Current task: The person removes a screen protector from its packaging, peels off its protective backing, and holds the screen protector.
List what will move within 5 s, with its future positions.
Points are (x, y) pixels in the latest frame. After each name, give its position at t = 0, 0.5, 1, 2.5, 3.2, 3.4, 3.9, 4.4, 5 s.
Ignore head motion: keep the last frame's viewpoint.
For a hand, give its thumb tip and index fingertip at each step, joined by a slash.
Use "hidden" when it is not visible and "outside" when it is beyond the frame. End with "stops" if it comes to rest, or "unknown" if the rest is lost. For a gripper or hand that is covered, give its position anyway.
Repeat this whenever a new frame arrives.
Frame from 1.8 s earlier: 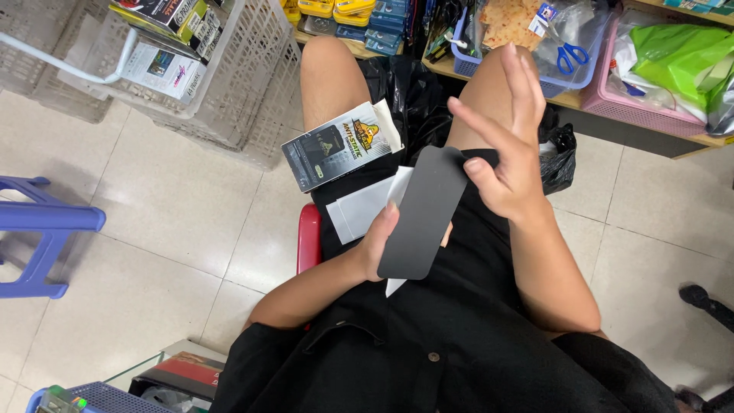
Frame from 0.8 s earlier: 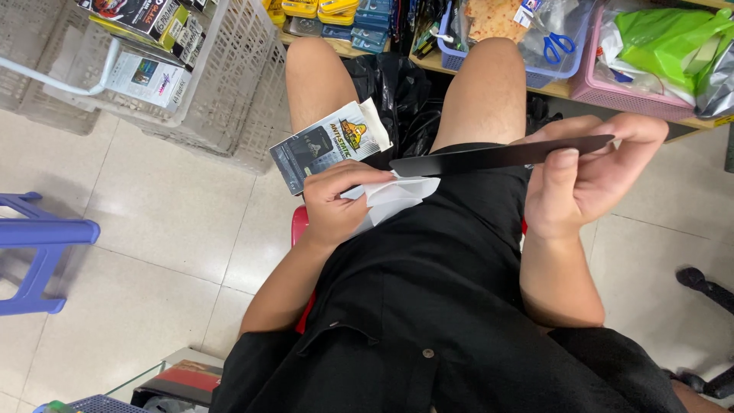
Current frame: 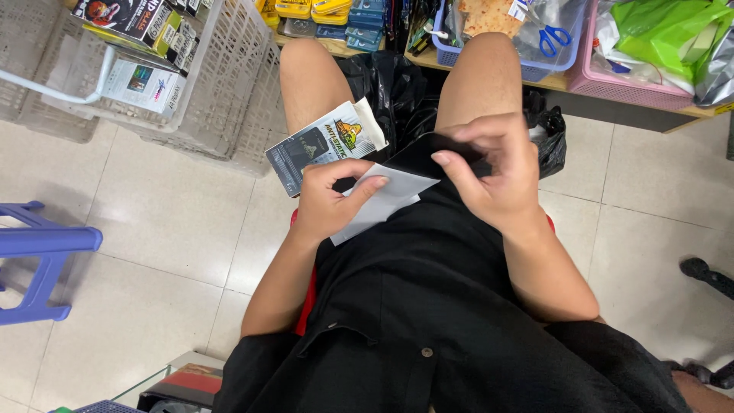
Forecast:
anti-static screen protector box: (326, 146) (326, 146) (327, 150) (345, 156) (340, 159) (344, 158) (325, 152) (335, 147) (333, 161)
white paper sleeve: (388, 193) (376, 192) (443, 143) (394, 139) hidden hidden hidden hidden hidden
white paper sleeve: (365, 224) (365, 224) (365, 224) (365, 224) (365, 224) (367, 206) (381, 180) (419, 165) hidden
left hand: (383, 181)/(382, 171) (376, 177)/(375, 165) (368, 171)/(360, 114) (377, 177)/(350, 112) (365, 195)/(315, 124) (370, 197)/(330, 120) (366, 173)/(348, 111) (376, 178)/(360, 113) (405, 237)/(430, 183)
right hand: (446, 147)/(481, 123) (394, 207)/(388, 165) (461, 138)/(471, 123) (443, 174)/(426, 158) (396, 205)/(399, 158) (394, 208)/(396, 161) (408, 165)/(414, 153) (450, 126)/(458, 118) (432, 223)/(442, 210)

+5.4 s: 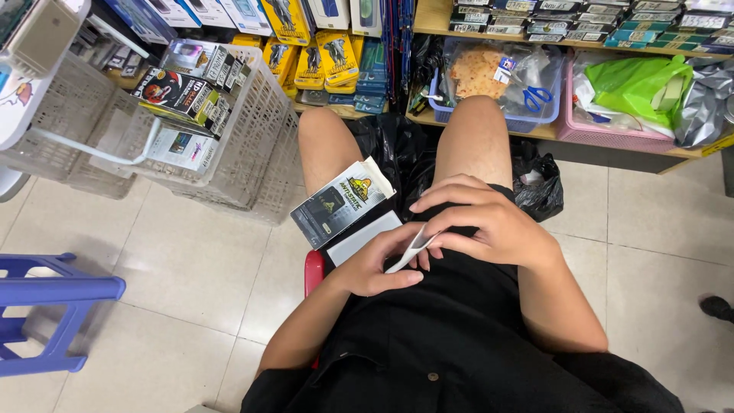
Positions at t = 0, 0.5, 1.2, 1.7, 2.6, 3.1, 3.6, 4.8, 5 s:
dark glass screen protector: hidden hidden (446, 251) (452, 246) (423, 270) (368, 201) (362, 197) (393, 220) (396, 223)
white paper sleeve: (411, 249) (413, 261) (417, 262) (421, 254) (383, 261) (324, 197) (318, 190) (357, 215) (361, 210)
left hand: (420, 277)/(439, 237) (421, 281)/(445, 237) (419, 287)/(447, 243) (422, 283)/(450, 241) (392, 288)/(446, 267) (333, 200)/(381, 207) (329, 200)/(378, 192) (366, 209)/(414, 231) (373, 215)/(415, 219)
right hand: (436, 240)/(432, 228) (449, 254)/(447, 242) (458, 259)/(449, 252) (466, 251)/(459, 241) (432, 233)/(426, 228) (381, 283)/(363, 240) (361, 299)/(339, 260) (427, 211)/(390, 170) (430, 185)/(406, 144)

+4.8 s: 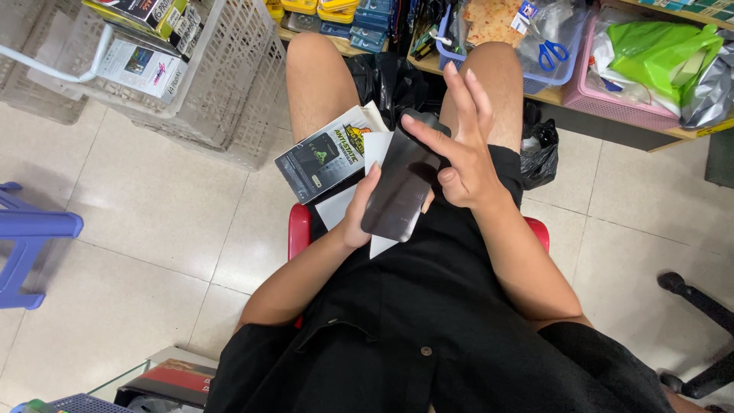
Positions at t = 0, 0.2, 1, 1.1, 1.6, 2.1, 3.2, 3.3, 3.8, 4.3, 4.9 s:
anti-static screen protector box: (333, 153) (333, 153) (333, 153) (333, 153) (333, 153) (333, 153) (343, 138) (343, 138) (348, 145) (364, 158) (346, 142)
dark glass screen protector: (404, 178) (404, 180) (537, 135) (514, 143) (466, 148) hidden hidden hidden hidden hidden hidden
white paper sleeve: (380, 172) (380, 166) (404, 186) (402, 189) (410, 189) (391, 186) (428, 142) (426, 146) (436, 175) (441, 180) hidden
white paper sleeve: (338, 208) (338, 208) (338, 208) (338, 208) (338, 208) (338, 208) (338, 208) (338, 208) (338, 208) (338, 208) (366, 205)
left hand: (373, 163)/(424, 191) (379, 170)/(425, 177) (391, 179)/(394, 163) (393, 181)/(394, 161) (406, 181)/(406, 168) (386, 171)/(384, 159) (373, 156)/(348, 99) (375, 159)/(349, 103) (381, 167)/(359, 134) (399, 183)/(391, 143) (377, 170)/(365, 95)
right hand: (448, 170)/(406, 119) (458, 140)/(429, 88) (584, 137)/(603, 122) (560, 141)/(580, 131) (485, 141)/(525, 102) (417, 208)/(418, 169) (469, 155)/(493, 146) (466, 166)/(488, 156) (470, 188)/(493, 168) (460, 196)/(479, 165) (394, 203)/(396, 182)

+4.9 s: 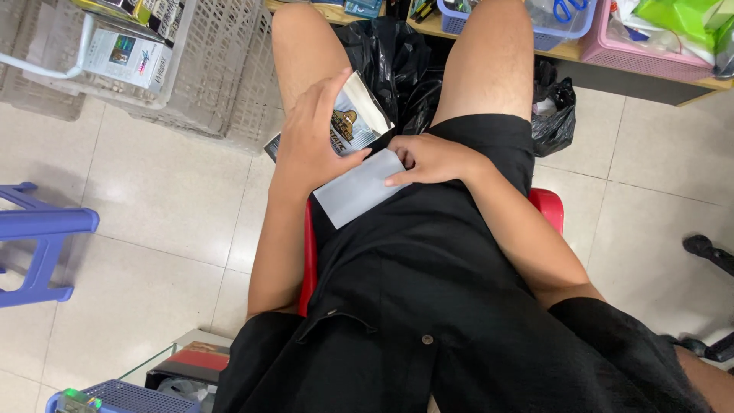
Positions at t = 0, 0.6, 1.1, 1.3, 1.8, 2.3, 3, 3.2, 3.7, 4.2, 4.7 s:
anti-static screen protector box: (333, 124) (337, 137) (334, 146) stops
dark glass screen protector: hidden hidden hidden (432, 204) (528, 194) (422, 215) (366, 152) (372, 149) (381, 156) (384, 169) (407, 175)
white paper sleeve: (361, 188) (413, 155) (413, 220) (420, 221) (393, 187) (402, 192) (327, 152) (333, 137) (351, 150) (331, 148) (362, 167)
left hand: (367, 152)/(346, 71) (386, 151)/(375, 92) (424, 252)/(460, 193) (425, 249)/(460, 191) (411, 206)/(439, 162) (385, 216)/(452, 194) (322, 136)/(382, 114) (339, 133)/(375, 127) (352, 124)/(393, 111) (356, 132)/(411, 166) (381, 168)/(411, 144)
right hand: (389, 185)/(390, 161) (460, 127)/(474, 98) (463, 254)/(448, 209) (441, 202)/(456, 191) (622, 208)/(626, 184) (446, 179)/(448, 170) (361, 262)/(336, 227) (372, 269)/(339, 216) (401, 193)/(360, 149) (424, 150)/(379, 106) (435, 146)/(437, 107)

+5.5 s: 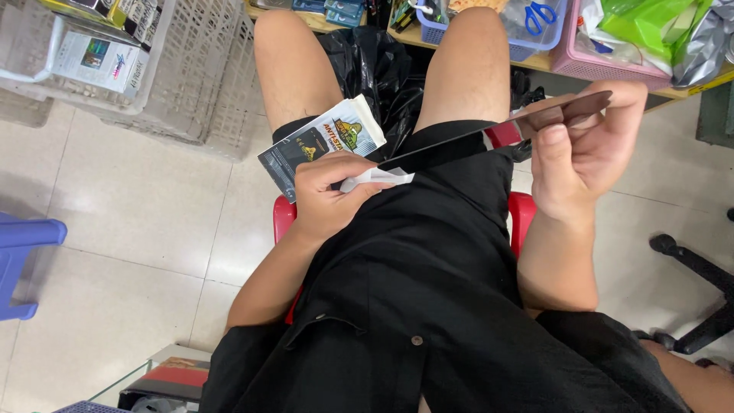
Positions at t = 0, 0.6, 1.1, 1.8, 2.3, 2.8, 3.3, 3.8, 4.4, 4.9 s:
anti-static screen protector box: (321, 145) (321, 145) (321, 145) (346, 134) (341, 152) (348, 154) (348, 154) (350, 155) (351, 153) (377, 162)
dark glass screen protector: (495, 133) (451, 139) (400, 174) hidden hidden hidden hidden hidden hidden hidden
white paper sleeve: (376, 179) (384, 176) (383, 181) (464, 193) (390, 214) (390, 211) (411, 216) (423, 176) (441, 170) hidden
left hand: (386, 181)/(380, 169) (384, 176)/(379, 164) (384, 176)/(386, 160) (368, 162)/(353, 97) (379, 160)/(335, 139) (375, 160)/(349, 132) (377, 161)/(346, 133) (377, 166)/(351, 127) (376, 170)/(354, 116) (397, 189)/(357, 128)
right hand: (555, 126)/(590, 109) (487, 138)/(528, 111) (400, 188)/(403, 164) (484, 150)/(502, 144) (398, 226)/(414, 216) (396, 224)/(409, 211) (411, 223)/(424, 215) (470, 203)/(493, 207) (486, 163)/(521, 166) (411, 194)/(418, 144)

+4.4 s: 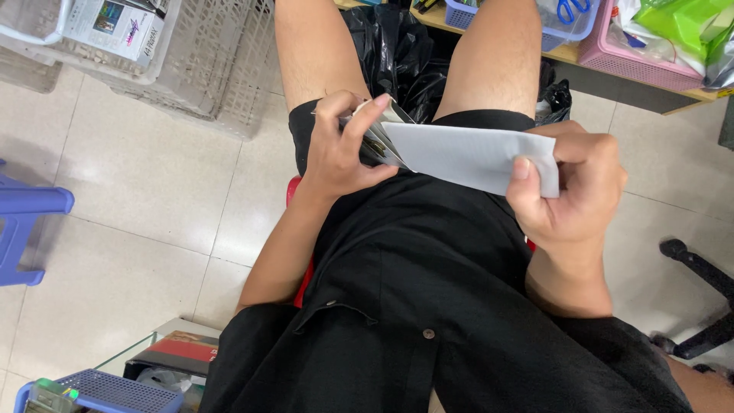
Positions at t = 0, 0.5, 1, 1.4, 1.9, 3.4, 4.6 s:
anti-static screen protector box: (369, 135) (397, 146) (389, 129) (389, 125) (394, 129) (397, 142) outside
left hand: (394, 155)/(378, 96) (416, 175)/(381, 109) (409, 161)/(367, 92) (414, 160)/(381, 100) (416, 160)/(386, 107) (408, 188)/(390, 99) outside
right hand: (518, 153)/(555, 157) (435, 182)/(447, 129) (415, 145)/(415, 103) (414, 139)/(406, 109) (425, 129)/(417, 105) (459, 144)/(424, 102) outside

